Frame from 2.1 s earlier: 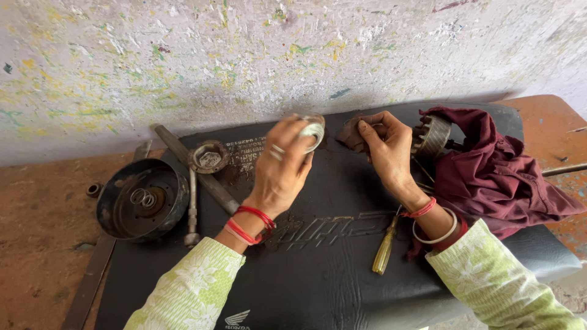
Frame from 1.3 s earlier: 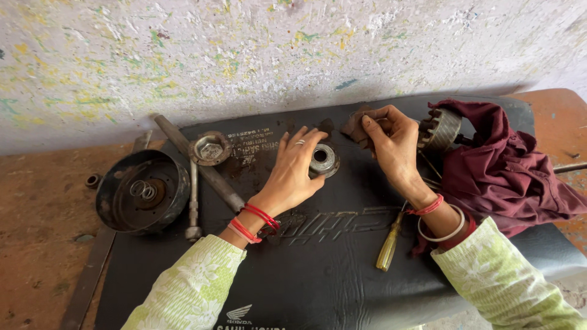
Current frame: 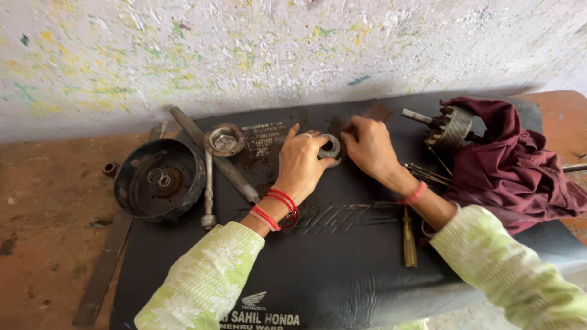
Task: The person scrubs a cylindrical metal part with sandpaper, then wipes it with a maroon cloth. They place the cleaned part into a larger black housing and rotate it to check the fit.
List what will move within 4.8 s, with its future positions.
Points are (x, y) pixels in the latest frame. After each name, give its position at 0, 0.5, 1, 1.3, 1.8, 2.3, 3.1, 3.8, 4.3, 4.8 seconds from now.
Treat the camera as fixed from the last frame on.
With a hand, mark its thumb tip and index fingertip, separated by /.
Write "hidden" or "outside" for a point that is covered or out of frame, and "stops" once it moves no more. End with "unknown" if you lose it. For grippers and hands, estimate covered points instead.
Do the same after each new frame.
cylindrical flanged metal part: (329, 148) (329, 149) (330, 149) (328, 150) (330, 150) (330, 150) (329, 149) (331, 150) (338, 139) (335, 131)
folded brown sandpaper piece: (347, 134) (347, 148) (349, 153) (344, 138) (349, 153) (351, 161) (348, 150) (340, 128) (377, 107) (373, 112)
left hand: (334, 160)/(328, 139) (334, 161)/(328, 143) (335, 163)/(329, 142) (333, 163)/(327, 142) (336, 163)/(329, 142) (336, 163)/(328, 141) (335, 162)/(328, 141) (335, 161)/(330, 140) (339, 158)/(333, 117) (325, 147)/(354, 126)
right hand: (344, 133)/(347, 130) (344, 144)/(348, 141) (350, 149)/(351, 145) (343, 133)/(344, 129) (349, 149)/(351, 144) (350, 157)/(352, 155) (346, 143)/(351, 141) (342, 128)/(348, 125) (381, 92)/(380, 98) (376, 97)/(375, 101)

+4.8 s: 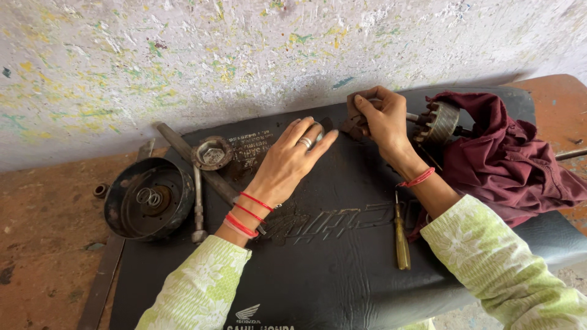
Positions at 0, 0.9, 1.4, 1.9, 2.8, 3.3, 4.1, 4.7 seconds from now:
cylindrical flanged metal part: (316, 134) (309, 148) stops
folded brown sandpaper piece: (356, 112) (347, 116) (328, 154) (325, 144) (319, 134) stops
left hand: (308, 151)/(334, 128) (311, 160)/(303, 123) (315, 164)/(305, 132) stops
right hand: (357, 96)/(357, 101) (342, 109)/(342, 112) (327, 147)/(330, 145) (324, 148)/(325, 142) (318, 135)/(319, 132) (317, 132)/(319, 128) (318, 132)/(319, 128) (325, 142)/(327, 136)

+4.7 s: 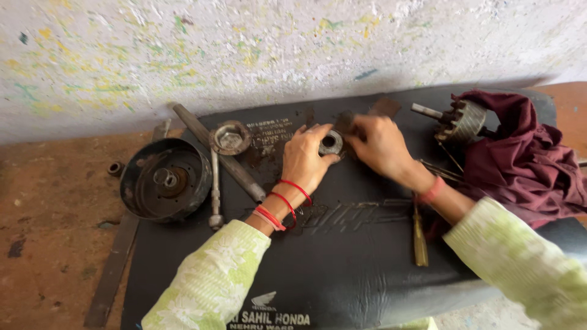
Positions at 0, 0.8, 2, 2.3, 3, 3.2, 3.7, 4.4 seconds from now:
cylindrical flanged metal part: (330, 144) (333, 147) (337, 138) (349, 123) (337, 148) stops
folded brown sandpaper piece: (346, 126) (348, 129) (377, 122) (377, 125) (380, 125) (379, 126) (354, 136) (347, 142)
left hand: (337, 157)/(330, 127) (339, 159)/(332, 128) (337, 154)/(336, 116) (339, 136)/(353, 121) (330, 160)/(339, 124) (337, 159)/(328, 125) (349, 146)/(342, 136) (340, 145)/(339, 139)
right hand: (348, 137)/(350, 132) (348, 138)/(350, 133) (383, 121)/(382, 118) (378, 122)/(380, 119) (385, 112)/(363, 108) (384, 114)/(363, 111) (363, 139)/(358, 125) (360, 141)/(353, 149)

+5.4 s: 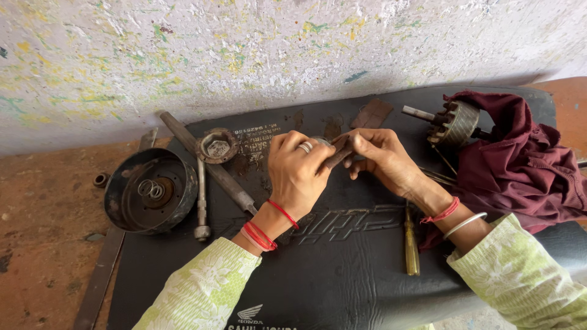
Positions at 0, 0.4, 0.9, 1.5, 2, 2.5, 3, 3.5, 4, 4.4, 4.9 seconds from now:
cylindrical flanged metal part: (320, 150) (320, 150) (320, 150) (323, 155) (327, 157) (326, 158) stops
folded brown sandpaper piece: (338, 152) (342, 150) (342, 144) (358, 142) (358, 158) (353, 161) (353, 158) (347, 160) (347, 176) (345, 160) (346, 163)
left hand: (330, 158)/(330, 152) (343, 167)/(336, 133) (331, 143)/(328, 141) (336, 162)/(323, 126) (337, 169)/(322, 135) (335, 172)/(325, 147) (335, 173)/(324, 149) (332, 172)/(323, 150) (334, 171)/(325, 151) (333, 176)/(324, 156) (333, 176)/(324, 154)
right hand: (355, 138)/(338, 145) (350, 145)/(339, 132) (368, 145)/(343, 136) (364, 126)/(353, 125) (350, 151)/(349, 132) (346, 149)/(347, 147) (350, 151)/(348, 147) (343, 153)/(346, 152) (344, 168)/(348, 168) (343, 155)/(350, 153) (342, 154)/(348, 151)

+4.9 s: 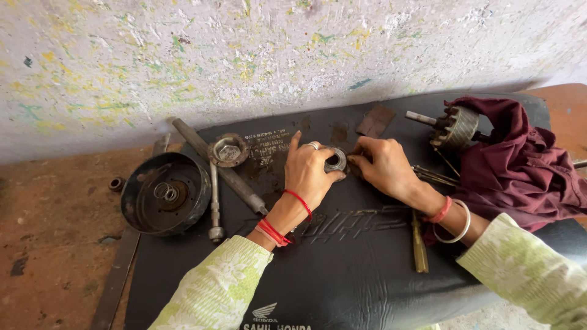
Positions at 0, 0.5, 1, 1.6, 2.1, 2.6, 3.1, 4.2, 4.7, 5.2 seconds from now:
cylindrical flanged metal part: (335, 160) (335, 163) (336, 162) (334, 154) (328, 155) stops
folded brown sandpaper piece: (354, 163) (348, 146) (371, 129) (370, 140) (344, 140) (337, 131) (339, 131) (347, 146) (337, 129) (336, 129)
left hand: (342, 175)/(333, 154) (342, 174)/(334, 154) (338, 173)/(336, 153) (333, 168)/(335, 136) (334, 170)/(328, 147) stops
right hand: (350, 155)/(355, 152) (346, 150)/(349, 145) (368, 133)/(368, 133) (362, 137)/(364, 136) (340, 140)/(346, 137) (336, 134)/(342, 132) (336, 133)/(343, 131) (344, 149)/(350, 147) (336, 132)/(345, 130) (336, 130)/(342, 126)

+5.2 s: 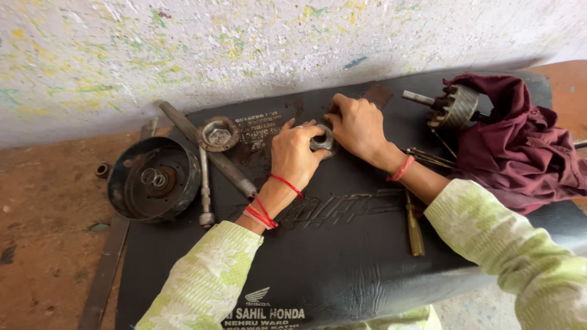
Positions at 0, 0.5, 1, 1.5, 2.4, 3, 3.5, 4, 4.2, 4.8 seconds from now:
cylindrical flanged metal part: (321, 140) (323, 141) (326, 129) (332, 142) (329, 142) (324, 142) stops
folded brown sandpaper piece: (331, 114) (332, 114) (360, 106) (352, 108) (347, 112) (349, 112) (340, 130) (337, 123) (338, 133) (339, 139)
left hand: (330, 151)/(324, 132) (328, 151)/(324, 133) (322, 149)/(336, 122) (340, 157)/(331, 126) (339, 158)/(325, 118) (334, 154)/(323, 113) (333, 157)/(322, 118) stops
right hand: (331, 115)/(338, 111) (329, 113)/(336, 110) (359, 97)/(360, 102) (353, 98)/(352, 99) (352, 99)/(352, 101) (353, 100)/(354, 102) (337, 130)/(342, 126) (336, 125)/(344, 123) (337, 136)/(346, 131) (339, 140)/(346, 135)

